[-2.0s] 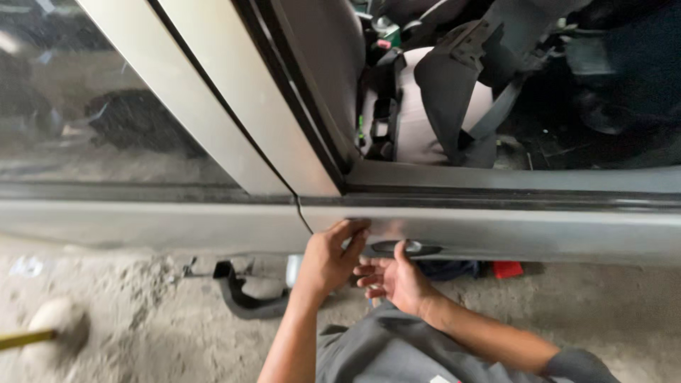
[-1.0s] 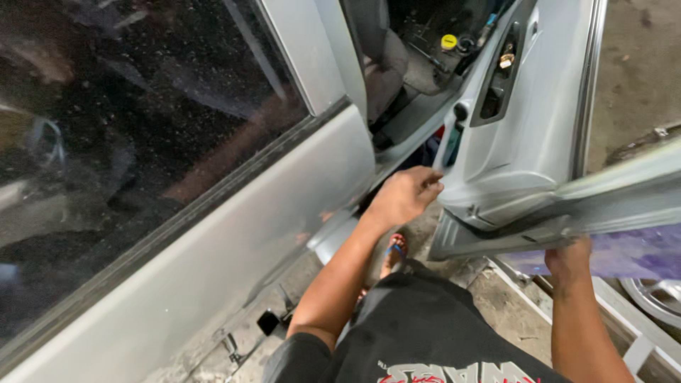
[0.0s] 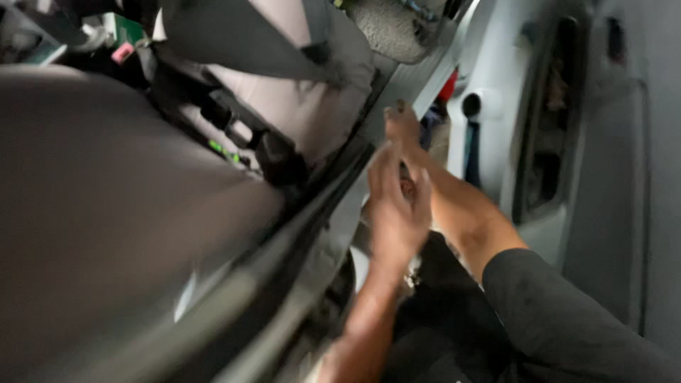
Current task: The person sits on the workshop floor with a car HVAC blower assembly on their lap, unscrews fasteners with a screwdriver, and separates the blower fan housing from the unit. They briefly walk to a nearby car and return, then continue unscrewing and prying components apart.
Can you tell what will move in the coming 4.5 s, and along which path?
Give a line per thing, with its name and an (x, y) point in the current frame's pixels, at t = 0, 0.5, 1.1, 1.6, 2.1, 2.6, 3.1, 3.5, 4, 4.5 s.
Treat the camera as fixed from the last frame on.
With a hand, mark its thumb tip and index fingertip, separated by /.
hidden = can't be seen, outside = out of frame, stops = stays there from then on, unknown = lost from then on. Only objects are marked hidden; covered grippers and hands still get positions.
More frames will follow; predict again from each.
silver car front door: (580, 160) (580, 160) (580, 160) (580, 160) (601, 200) (528, 119) (420, 56) (420, 56) (420, 56) hidden
blue and black handled screwdriver: hidden (409, 10) (395, 8) (451, 90) (472, 306) outside (623, 256) outside outside outside
left hand: (420, 180)/(394, 151) (380, 164)/(356, 153) (377, 167)/(360, 159) (531, 220)/(525, 185) outside outside (352, 280)/(316, 355) (658, 166)/(669, 143) outside outside
right hand: (390, 117)/(399, 109) (399, 41)/(411, 21) (393, 20)/(403, 19) (434, 104)/(437, 107) (464, 336)/(465, 325) outside (598, 285)/(626, 268) outside outside outside

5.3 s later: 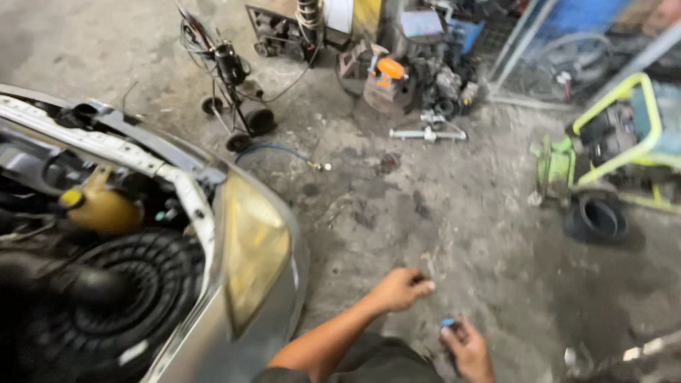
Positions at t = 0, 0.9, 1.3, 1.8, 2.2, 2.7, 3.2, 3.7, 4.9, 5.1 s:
blue and black handled screwdriver: (447, 321) (382, 79) (358, 87) (357, 108) (363, 102) (369, 94) stops
small dark metal bit: (419, 279) hidden hidden hidden hidden hidden hidden hidden (364, 92) (364, 92)
left hand: (431, 287)/(425, 283) (375, 83)/(377, 88) (354, 80)/(355, 84) (359, 107)/(361, 111) (364, 100)/(365, 103) (372, 94)/(368, 98) (370, 95)/(367, 97) stops
right hand: (445, 324)/(446, 314) (396, 87)/(395, 77) (373, 68)/(372, 76) (386, 101)/(390, 107) (382, 100)/(382, 109) (376, 106)/(378, 102) (373, 107)/(374, 106) stops

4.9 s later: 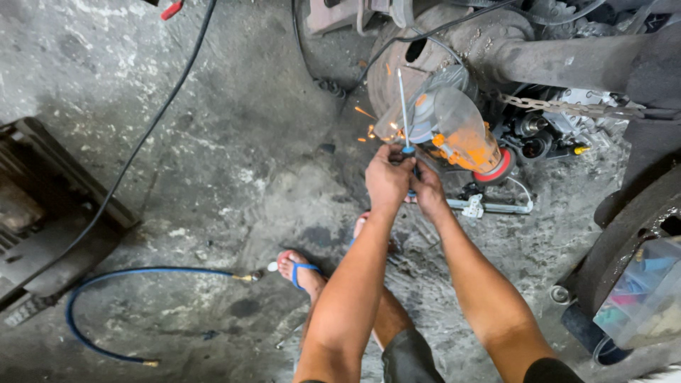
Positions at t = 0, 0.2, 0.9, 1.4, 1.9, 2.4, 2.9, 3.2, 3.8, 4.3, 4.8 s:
blue and black handled screwdriver: (408, 144) (408, 144) (378, 162) (321, 219) (279, 241) (27, 258) hidden hidden hidden hidden hidden
left hand: (413, 158)/(401, 151) (412, 158)/(401, 150) (382, 177)/(372, 165) (322, 237)/(324, 218) (281, 265)/(285, 235) (19, 303)/(8, 259) unknown
right hand: (406, 171)/(400, 161) (406, 170)/(400, 159) (416, 169)/(412, 168) (441, 144)/(450, 156) (370, 193)/(387, 194) (113, 313)/(131, 263) unknown

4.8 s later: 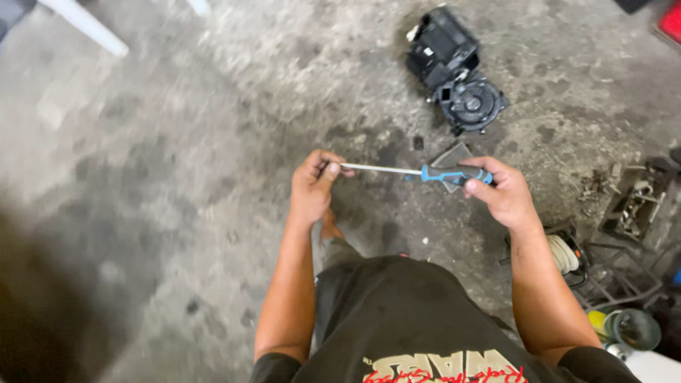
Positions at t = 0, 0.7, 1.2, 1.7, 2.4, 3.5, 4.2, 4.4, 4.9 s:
blue and black handled screwdriver: (420, 172) (478, 65) (488, 61) (456, 67) (416, 151) (413, 179) (406, 171) (413, 175) (427, 144)
black HVAC blower assembly: (455, 72) (455, 72) (455, 72) (455, 72) (455, 72) (455, 72) (448, 86) stops
left hand: (337, 164)/(341, 164) (359, 70)/(360, 76) (360, 163)/(356, 164) (324, 138)/(329, 140) (315, 161)/(306, 160) (414, 65)/(427, 54) (407, 82)/(422, 71) (423, 97)/(434, 90) (452, 135)/(449, 144)
right hand: (467, 182)/(463, 165) (491, 106)/(472, 106) (480, 71)/(463, 68) (445, 74)/(432, 68) (403, 147)/(402, 149) (406, 172)/(407, 182) (399, 170)/(404, 179) (408, 176)/(411, 184) (415, 148)/(431, 149)

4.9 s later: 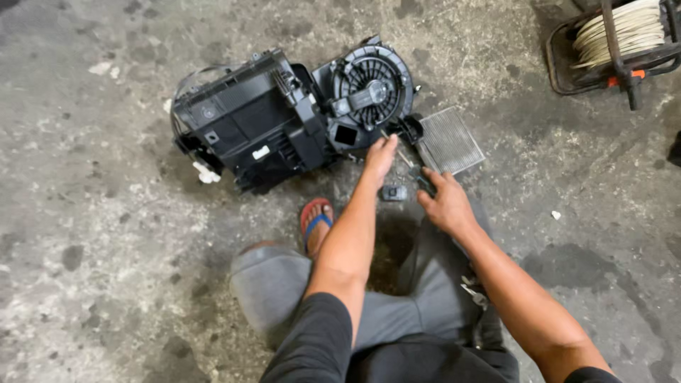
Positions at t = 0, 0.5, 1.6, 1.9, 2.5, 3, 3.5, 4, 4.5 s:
blue and black handled screwdriver: (415, 170) (407, 157) (408, 146) (399, 146) (403, 147) (404, 147) (405, 147) (406, 137) (411, 142)
left hand: (404, 124)/(407, 132) (395, 118)/(396, 126) (387, 113)/(391, 120) (381, 115)/(388, 119) (387, 118)/(390, 128) (387, 118)/(390, 128) (387, 119)/(390, 127) (379, 117)/(390, 114) (380, 118)/(391, 117)
right hand: (418, 192)/(424, 165) (424, 182)/(413, 161) (412, 155)/(419, 135) (407, 161)/(404, 141) (407, 156)/(411, 143) (409, 156)/(413, 143) (410, 156)/(414, 147) (418, 142)/(419, 137) (420, 149)/(422, 141)

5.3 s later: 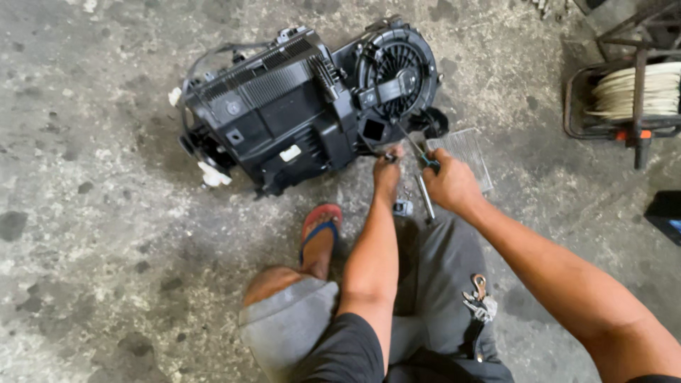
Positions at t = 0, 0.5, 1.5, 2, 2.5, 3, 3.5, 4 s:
blue and black handled screwdriver: (420, 153) (423, 132) (422, 210) (412, 211) (419, 203) (422, 189) (420, 197) (418, 180)
black HVAC blower assembly: (312, 106) (311, 100) (312, 118) stops
left hand: (400, 141)/(401, 136) (402, 113)/(395, 115) (388, 178)/(370, 149) (383, 173)/(370, 157) (383, 172)/(375, 161) (379, 168)/(374, 159) (381, 163)/(377, 154) (377, 162)/(375, 157)
right hand: (428, 169)/(432, 155) (430, 142)/(431, 130) (428, 225)/(431, 209) (417, 227)/(421, 210) (425, 219)/(425, 206) (429, 208)/(425, 191) (428, 210)/(428, 197) (430, 199)/(426, 185)

